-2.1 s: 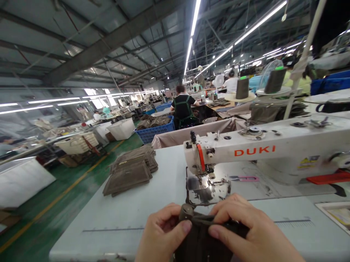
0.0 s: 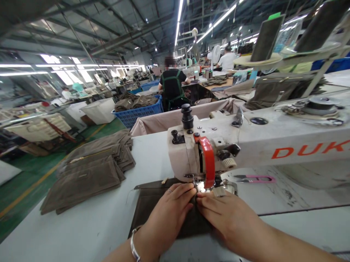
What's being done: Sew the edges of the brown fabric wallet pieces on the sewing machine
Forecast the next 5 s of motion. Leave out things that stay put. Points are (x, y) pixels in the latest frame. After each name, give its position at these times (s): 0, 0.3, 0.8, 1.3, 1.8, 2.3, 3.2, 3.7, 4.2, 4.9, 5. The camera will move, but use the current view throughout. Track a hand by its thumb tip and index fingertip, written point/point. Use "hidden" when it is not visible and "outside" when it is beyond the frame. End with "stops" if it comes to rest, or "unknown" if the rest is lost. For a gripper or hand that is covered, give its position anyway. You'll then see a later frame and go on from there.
brown fabric wallet piece: (171, 208) (171, 207) (170, 206) (167, 205) (167, 205) (167, 203) (168, 198) stops
left hand: (190, 204)/(201, 191) (189, 202)/(200, 190) (189, 200)/(200, 190) (187, 229)/(202, 207) (183, 207)/(196, 197) (196, 222)/(204, 210) (201, 221)/(207, 219) (201, 220)/(205, 219) unknown
right hand: (209, 215)/(195, 211) (208, 217)/(196, 214) (209, 217)/(197, 211) (242, 207)/(224, 206) (209, 223)/(198, 220) (208, 236)/(204, 237) (216, 232)/(206, 232) (218, 229)/(207, 229) (219, 231)/(207, 231) (221, 228)/(206, 225) (220, 229)/(207, 227)

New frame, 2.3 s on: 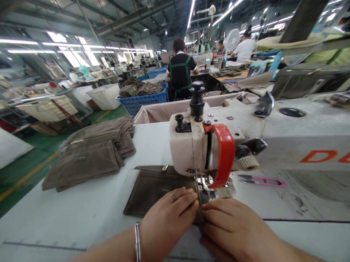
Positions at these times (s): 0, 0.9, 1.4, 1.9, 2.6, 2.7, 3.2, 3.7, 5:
brown fabric wallet piece: (164, 194) (166, 189) (165, 189) (166, 189) (165, 189) (165, 189) (164, 187) (165, 170) (171, 219)
left hand: (192, 216)/(202, 205) (197, 217)/(204, 216) (198, 215)/(202, 215) unknown
right hand: (203, 233)/(200, 232) (213, 229)/(202, 228) (215, 227)/(204, 225) (216, 229)/(203, 227) (218, 227)/(203, 222) (218, 227)/(204, 223) (218, 227)/(198, 216) (212, 211)/(199, 196) (211, 214)/(195, 198)

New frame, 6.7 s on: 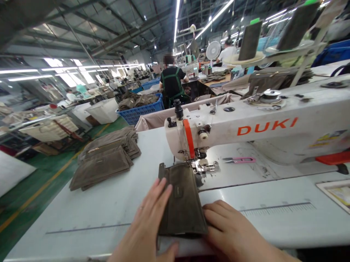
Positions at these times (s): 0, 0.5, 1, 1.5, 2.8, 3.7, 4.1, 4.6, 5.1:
brown fabric wallet piece: (180, 201) (179, 198) (180, 192) (180, 193) (177, 174) (170, 153) (169, 154) (167, 161) (176, 194)
left hand: (166, 230)/(170, 188) (179, 220)/(195, 204) (195, 221)/(203, 216) (195, 222)/(204, 223) (192, 195)/(199, 197) (188, 168)/(191, 170) (186, 167)/(191, 167) (184, 177)/(189, 170) (188, 194)/(194, 186)
right hand: (202, 239)/(201, 236) (208, 229)/(202, 233) (212, 229)/(203, 235) (215, 236)/(206, 235) (205, 206)/(198, 203) (201, 185)/(192, 179) (201, 186)/(192, 180) (201, 187)/(192, 183) (207, 190)/(197, 190)

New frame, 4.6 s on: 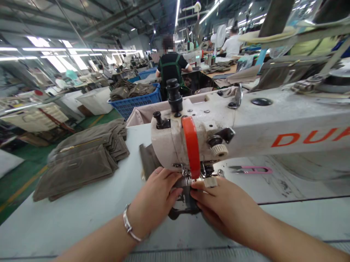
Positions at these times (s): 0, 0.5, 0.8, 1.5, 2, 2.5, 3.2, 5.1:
brown fabric wallet piece: (160, 167) (168, 215) (164, 217) (162, 190) (161, 176) (160, 182) (157, 173) hidden
left hand: (180, 189)/(187, 180) (185, 215)/(192, 203) outside/(198, 218) (188, 210)/(195, 194) (180, 194)/(186, 182) (191, 199)/(194, 194) (188, 182)/(192, 182) outside
right hand: (202, 203)/(190, 196) (209, 209)/(196, 208) (210, 210)/(195, 208) (210, 202)/(191, 190) (211, 183)/(205, 181) (201, 196)/(190, 193) (201, 183)/(193, 184) unknown

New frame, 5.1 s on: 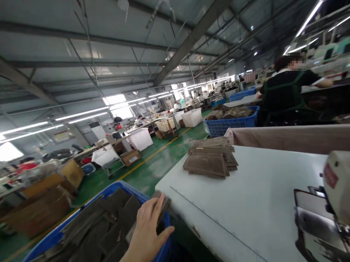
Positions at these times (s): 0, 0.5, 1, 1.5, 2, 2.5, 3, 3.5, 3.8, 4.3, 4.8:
brown fabric wallet piece: (206, 162) (206, 159) (231, 188) (250, 238) outside outside outside (287, 222) (297, 239) (298, 231) (303, 234)
left hand: (171, 220)/(169, 196) (203, 170)/(204, 163) (224, 213)/(224, 206) (279, 261)/(283, 258) outside outside outside (324, 212)/(324, 208) (332, 244)/(344, 243) (336, 250)/outside (342, 256)/outside

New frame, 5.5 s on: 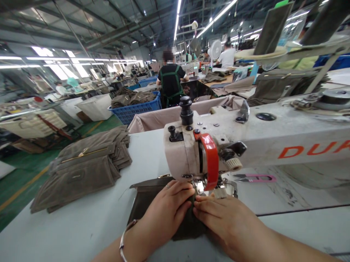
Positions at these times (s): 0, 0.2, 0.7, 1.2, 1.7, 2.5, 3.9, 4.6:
brown fabric wallet piece: (167, 210) (167, 208) (167, 209) (164, 198) (165, 191) (163, 185) (178, 228) (178, 247)
left hand: (188, 201)/(200, 192) (197, 225)/(198, 193) (188, 214)/(200, 203) (192, 214)/(204, 203) (196, 218)/(203, 212) (193, 210)/(201, 207) (188, 214)/(197, 200) (152, 251)/(149, 220)
right hand: (203, 220)/(190, 213) (214, 216)/(198, 215) (214, 207)/(210, 205) (208, 236)/(199, 234) (216, 226)/(203, 225) (213, 216)/(196, 210) (218, 211)/(198, 202) (200, 258)/(202, 257)

